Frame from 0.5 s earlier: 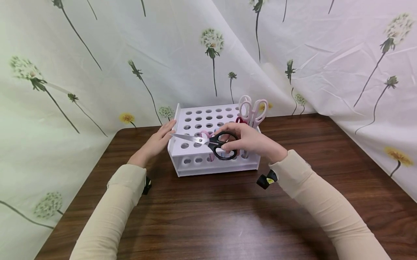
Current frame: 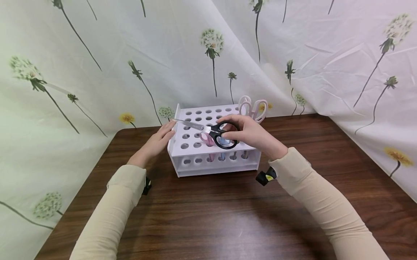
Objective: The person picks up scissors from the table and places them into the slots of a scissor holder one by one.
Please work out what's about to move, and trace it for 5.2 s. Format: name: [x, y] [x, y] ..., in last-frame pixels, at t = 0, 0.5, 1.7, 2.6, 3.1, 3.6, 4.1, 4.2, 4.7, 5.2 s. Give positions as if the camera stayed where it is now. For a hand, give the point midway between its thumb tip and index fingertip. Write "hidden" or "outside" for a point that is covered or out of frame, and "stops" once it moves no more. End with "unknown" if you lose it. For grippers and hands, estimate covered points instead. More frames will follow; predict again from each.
black-handled scissors: [212, 131] [214, 126] [218, 124] [214, 125] [212, 125] [208, 126] [204, 127] [203, 128] [201, 134] [199, 136]
right hand: [211, 128] [214, 116] [216, 110] [210, 111] [207, 110] [204, 114] [199, 117] [198, 118] [195, 123] [193, 124]

